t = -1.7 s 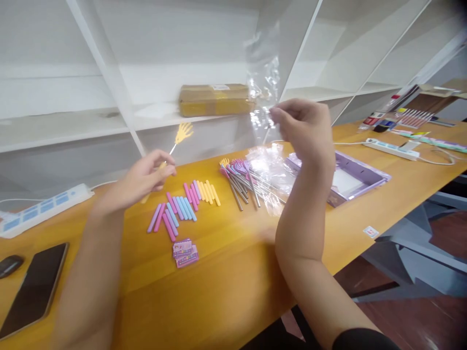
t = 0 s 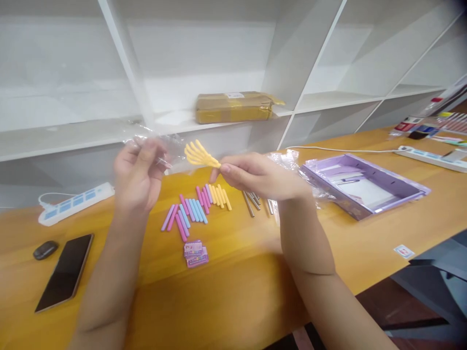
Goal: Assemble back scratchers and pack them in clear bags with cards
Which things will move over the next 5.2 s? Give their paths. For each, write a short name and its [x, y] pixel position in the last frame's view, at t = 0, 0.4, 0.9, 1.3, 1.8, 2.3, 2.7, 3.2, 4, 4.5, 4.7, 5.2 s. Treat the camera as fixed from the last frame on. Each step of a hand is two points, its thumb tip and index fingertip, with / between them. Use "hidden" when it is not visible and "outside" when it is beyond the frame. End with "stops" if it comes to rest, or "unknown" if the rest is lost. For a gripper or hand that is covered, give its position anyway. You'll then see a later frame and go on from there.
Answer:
yellow back scratcher: [220, 167] [212, 169] [203, 165] [188, 154] [179, 157] [170, 156] [163, 154] [155, 149] [164, 150] [165, 151] [161, 151] [154, 153]
clear plastic bag: [150, 141] [99, 94] [116, 97] [89, 117] [117, 138] [128, 145] [143, 147] [143, 143] [154, 145] [147, 139] [142, 140] [133, 139]
left hand: [158, 139]/[156, 152] [178, 146]/[173, 152] [195, 155]/[191, 156] [151, 135]/[152, 139] [195, 154]/[192, 155] [192, 153]/[192, 155] [209, 164]/[212, 166] [199, 158]/[198, 158] [201, 162]/[196, 156] [211, 173]/[205, 170] [215, 179]/[206, 171] [216, 180]/[204, 171]
right hand: [218, 167]/[214, 184] [212, 168]/[197, 169] [202, 167]/[193, 143] [215, 170]/[220, 182] [211, 171]/[215, 180] [217, 170]/[229, 169] [209, 184]/[214, 161] [209, 172]/[210, 162] [220, 173]/[220, 173] [202, 171]/[207, 168] [202, 171]/[203, 158] [202, 170]/[218, 172]

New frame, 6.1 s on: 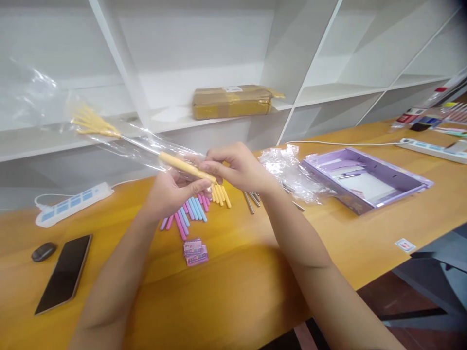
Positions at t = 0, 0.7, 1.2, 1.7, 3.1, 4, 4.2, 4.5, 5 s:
yellow back scratcher: [150, 150] [150, 149] [155, 154] [146, 215] [159, 243] [165, 241] [165, 241] [163, 243] [151, 257]
clear plastic bag: [120, 131] [119, 129] [124, 133] [144, 208] [154, 233] [159, 225] [159, 226] [157, 230] [147, 241]
purple printed card: [193, 246] [193, 246] [193, 246] [193, 246] [194, 244] [193, 241] [192, 229] [181, 203] [160, 196]
left hand: [212, 182]/[204, 173] [209, 187]/[207, 179] [153, 138]/[152, 149] [143, 168]/[140, 162] [144, 191]/[155, 177] [138, 184]/[146, 196] [138, 186]/[147, 199] [144, 204]/[148, 206] [132, 201]/[139, 200]
right hand: [198, 165]/[216, 178] [200, 164]/[218, 181] [195, 172]/[211, 182] [172, 251]/[180, 251] [195, 249]/[200, 240] [189, 243]/[206, 235] [191, 225]/[203, 226] [185, 198]/[192, 208] [178, 191]/[164, 199]

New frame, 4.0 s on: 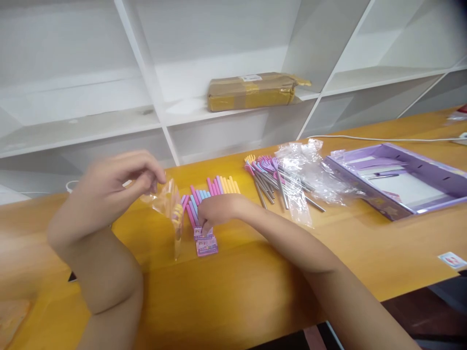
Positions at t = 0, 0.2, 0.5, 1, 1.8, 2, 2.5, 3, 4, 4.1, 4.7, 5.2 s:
yellow back scratcher: [177, 229] [177, 229] [175, 231] [164, 242] [168, 244] [168, 244] [168, 244] [169, 243] [171, 242] [172, 245] [175, 241] [175, 240]
clear plastic bag: [172, 214] [172, 214] [171, 218] [161, 228] [165, 231] [165, 231] [166, 231] [166, 231] [167, 230] [167, 230] [169, 229] [171, 230]
purple printed card: [204, 232] [202, 220] [192, 194] [170, 186] [156, 196] [153, 200] [156, 196] [151, 202] [156, 212] [157, 216] [162, 210] [162, 210]
left hand: [153, 173]/[161, 185] [153, 175]/[162, 188] [159, 192]/[162, 195] [147, 189]/[154, 188] [151, 192]/[159, 187] [150, 193]/[160, 184] [153, 195]/[162, 187] [155, 190]/[166, 180] [164, 189]/[172, 177] [162, 189]/[170, 177] [156, 184]/[168, 184] [156, 202]/[166, 204]
right hand: [199, 233]/[217, 228] [202, 217]/[214, 219] [197, 190]/[203, 199] [191, 181]/[178, 188] [182, 194]/[183, 191] [184, 194]/[181, 196] [186, 191]/[184, 189] [188, 190]/[175, 198] [188, 203]/[175, 206] [185, 204]/[181, 199] [177, 215]/[191, 214] [176, 214]/[190, 214]

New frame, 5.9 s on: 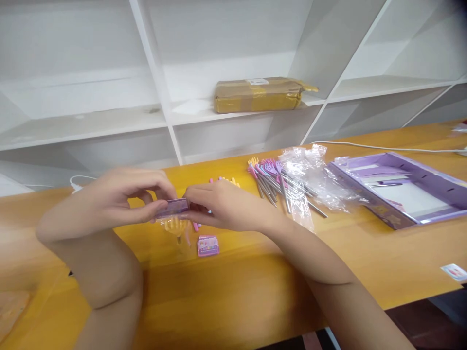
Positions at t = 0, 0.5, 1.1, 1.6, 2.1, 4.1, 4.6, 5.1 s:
yellow back scratcher: [179, 238] [181, 238] [181, 238] [181, 239] [181, 238] [373, 179] [369, 178] [365, 178]
clear plastic bag: [177, 228] [179, 229] [179, 231] [180, 232] [180, 230] [371, 177] [367, 177] [363, 176]
left hand: [164, 204]/[174, 207] [173, 213]/[175, 213] [175, 215]/[173, 216] [174, 219]/[172, 218] [171, 214]/[171, 216] [178, 169]/[175, 167] [190, 174]/[191, 180] [190, 182]/[188, 182]
right hand: [181, 216]/[195, 214] [178, 217]/[193, 214] [181, 216]/[190, 217] [183, 217]/[190, 218] [191, 217]/[198, 218] [387, 188]/[377, 189] [369, 169]/[375, 170] [282, 177]/[280, 179]

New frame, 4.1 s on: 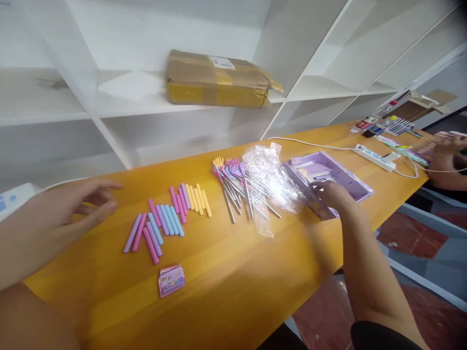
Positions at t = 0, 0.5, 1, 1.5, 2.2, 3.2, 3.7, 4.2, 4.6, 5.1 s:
purple handle grip: [133, 233] [133, 233] [133, 233] [138, 225] [149, 237] [174, 249] [173, 248] [173, 250] [168, 248] [165, 250]
metal rod with purple claw: hidden hidden hidden hidden [232, 207] [219, 230] [218, 230] [217, 231] [214, 227] [209, 229]
left hand: [115, 203]/[114, 192] [139, 204]/[142, 204] [142, 204]/[140, 200] [139, 229]/[134, 221] [145, 245]/[149, 240] [167, 257]/[177, 246] [167, 256]/[179, 245] [168, 258]/[180, 247] [165, 255]/[175, 245] [166, 255]/[173, 248]
right hand: [319, 189]/[313, 189] [311, 176]/[314, 176] [246, 186]/[244, 185] [247, 192]/[249, 194] [232, 203]/[232, 208] [224, 221]/[220, 227] [221, 222]/[211, 228] [219, 223]/[210, 230] [238, 211]/[220, 213] [235, 213]/[220, 220]

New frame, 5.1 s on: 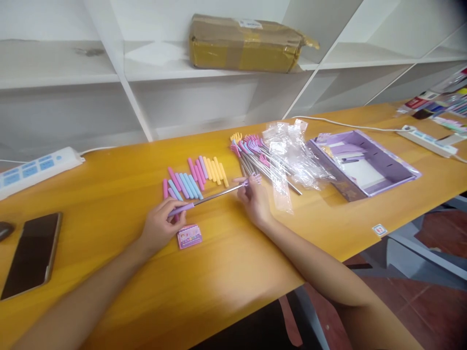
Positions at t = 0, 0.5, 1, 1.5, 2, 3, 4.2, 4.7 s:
stack of purple printed cards: [189, 236] [189, 236] [189, 236] [189, 236] [189, 236] [189, 236] [201, 252] [204, 266]
purple handle grip: [182, 208] [182, 207] [181, 207] [176, 209] [178, 211] [182, 216] [197, 231] [194, 235]
metal rod with purple claw: [225, 192] [224, 190] [222, 191] [219, 194] [216, 200] [209, 211] [216, 217] [227, 214]
left hand: [183, 212]/[189, 207] [181, 211]/[189, 205] [179, 213]/[187, 205] [177, 213]/[183, 207] [177, 215]/[184, 210] [179, 221]/[187, 216] [205, 231]/[201, 242] [204, 234]/[198, 246]
right hand: [252, 175]/[236, 185] [258, 170]/[242, 174] [250, 171]/[249, 171] [250, 178]/[246, 176] [241, 186]/[238, 182] [226, 204]/[225, 201] [230, 195]/[205, 202] [250, 181]/[231, 190]

